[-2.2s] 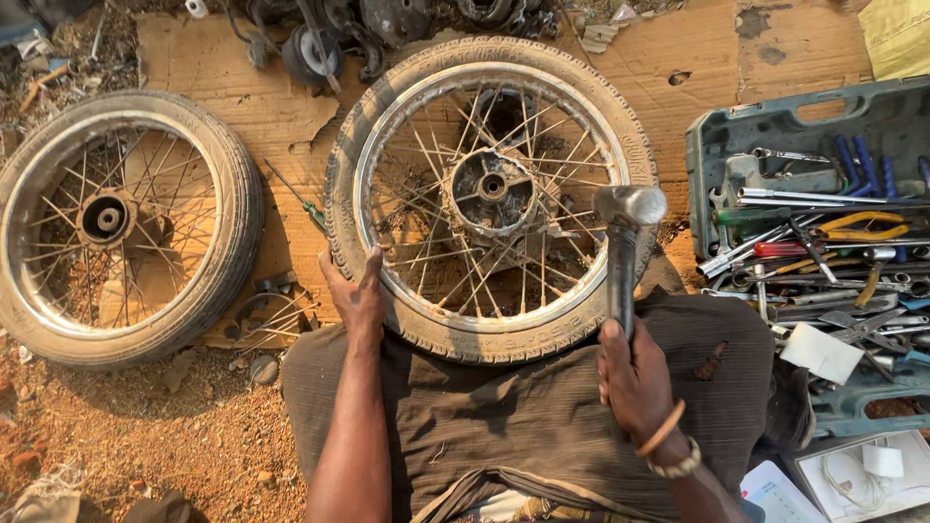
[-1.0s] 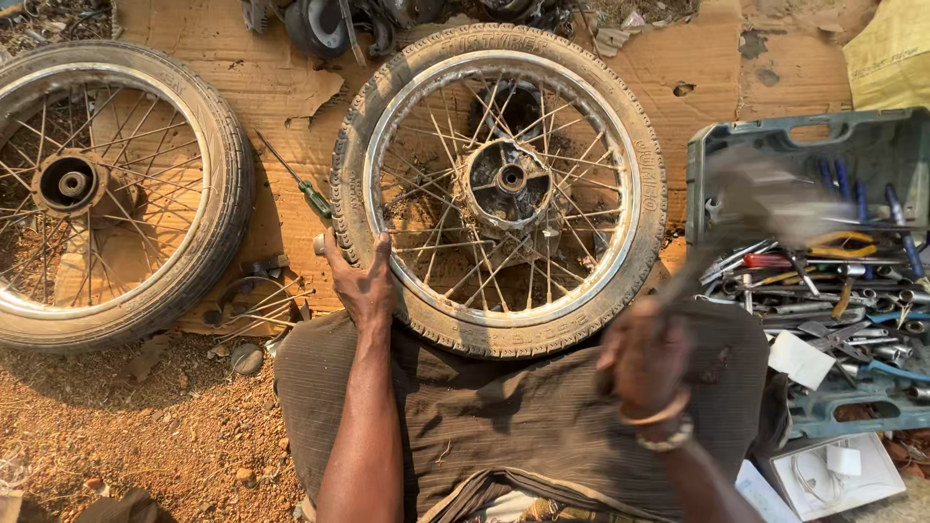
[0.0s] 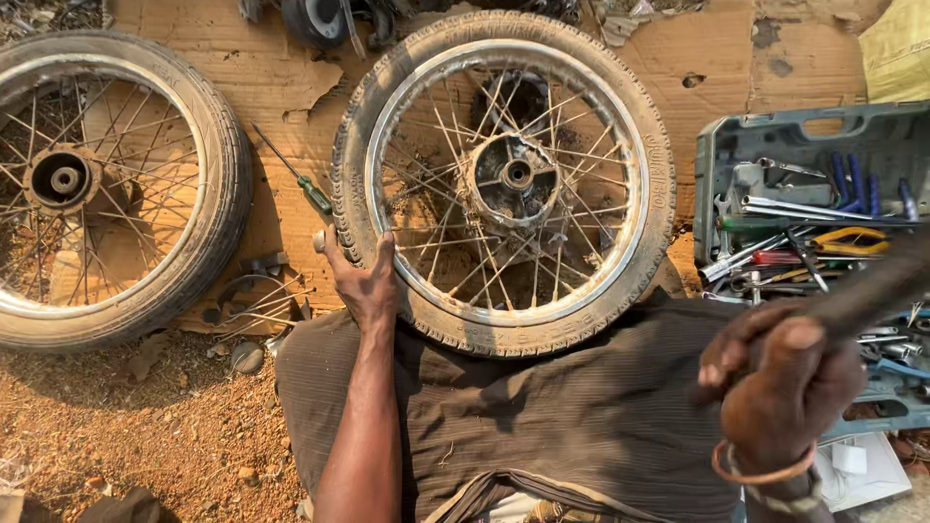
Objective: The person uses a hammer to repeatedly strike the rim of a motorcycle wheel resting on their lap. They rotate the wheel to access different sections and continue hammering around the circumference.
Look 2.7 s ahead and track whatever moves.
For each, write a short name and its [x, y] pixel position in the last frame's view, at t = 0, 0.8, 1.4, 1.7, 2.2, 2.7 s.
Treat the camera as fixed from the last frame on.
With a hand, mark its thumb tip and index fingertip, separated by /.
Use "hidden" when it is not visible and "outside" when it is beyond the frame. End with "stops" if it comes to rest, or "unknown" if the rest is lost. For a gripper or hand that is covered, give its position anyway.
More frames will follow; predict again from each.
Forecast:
metal-handled hammer: [872, 291] [579, 320] [596, 320] [867, 334] [716, 307] [676, 283]
left hand: [389, 235]/[321, 228] [391, 238]/[326, 232] [390, 231]/[323, 226] [385, 235]/[325, 229] [431, 234]/[416, 224] [540, 262]/[530, 253]
right hand: [762, 339]/[724, 346] [586, 324]/[587, 347] [591, 332]/[587, 363] [796, 350]/[747, 362] [678, 321]/[683, 330] [681, 310]/[685, 291]

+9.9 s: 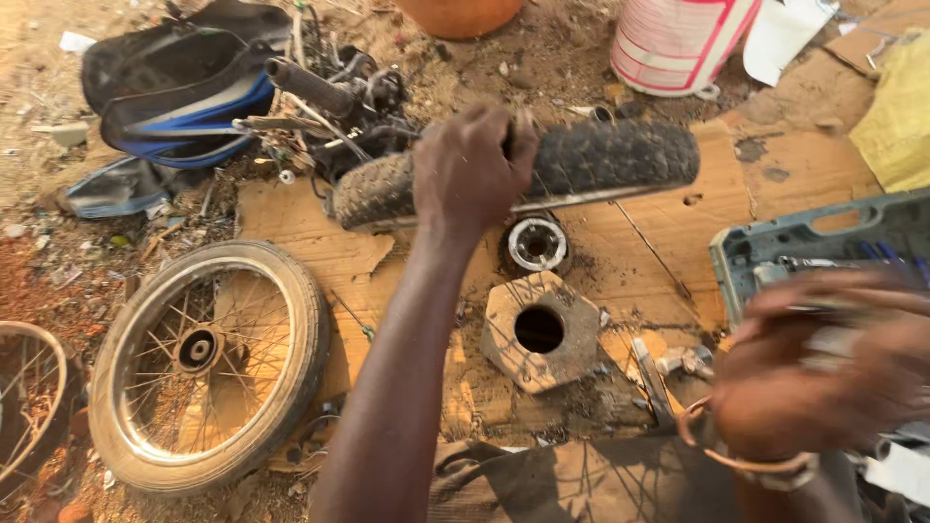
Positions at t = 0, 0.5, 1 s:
left hand: [519, 120]/[498, 143] [509, 100]/[489, 127] unknown
right hand: [797, 279]/[769, 280] [699, 253]/[702, 235] [644, 355]/[645, 356]

